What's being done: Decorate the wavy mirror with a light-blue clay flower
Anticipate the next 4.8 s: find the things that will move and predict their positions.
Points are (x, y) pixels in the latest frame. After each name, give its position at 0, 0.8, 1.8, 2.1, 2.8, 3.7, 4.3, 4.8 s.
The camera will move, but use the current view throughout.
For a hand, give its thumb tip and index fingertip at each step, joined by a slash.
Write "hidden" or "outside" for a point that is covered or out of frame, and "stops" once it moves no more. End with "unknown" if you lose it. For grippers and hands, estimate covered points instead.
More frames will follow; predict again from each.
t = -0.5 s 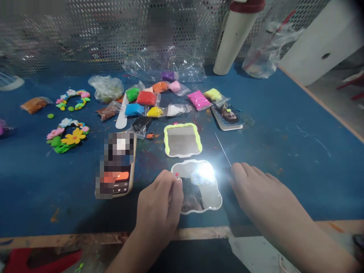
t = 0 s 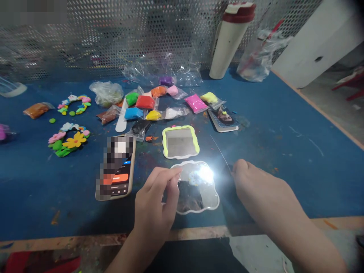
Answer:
long thin metal wire: (225, 161) (257, 130) (249, 157) (252, 166) (251, 173) (251, 175) (245, 140) (245, 140)
left hand: (173, 180)/(183, 174) (174, 167)/(179, 189) (203, 189)/(188, 185) (200, 187)/(187, 184) (196, 185)/(188, 188) (195, 185)/(189, 188) (197, 189)/(188, 169) (196, 188)/(194, 170)
right hand: (253, 185)/(243, 189) (250, 134)/(251, 118) (206, 165)/(202, 173) (205, 169)/(199, 176) (207, 171)/(200, 179) (206, 173)/(201, 179) (234, 145)/(231, 159) (229, 150)/(230, 164)

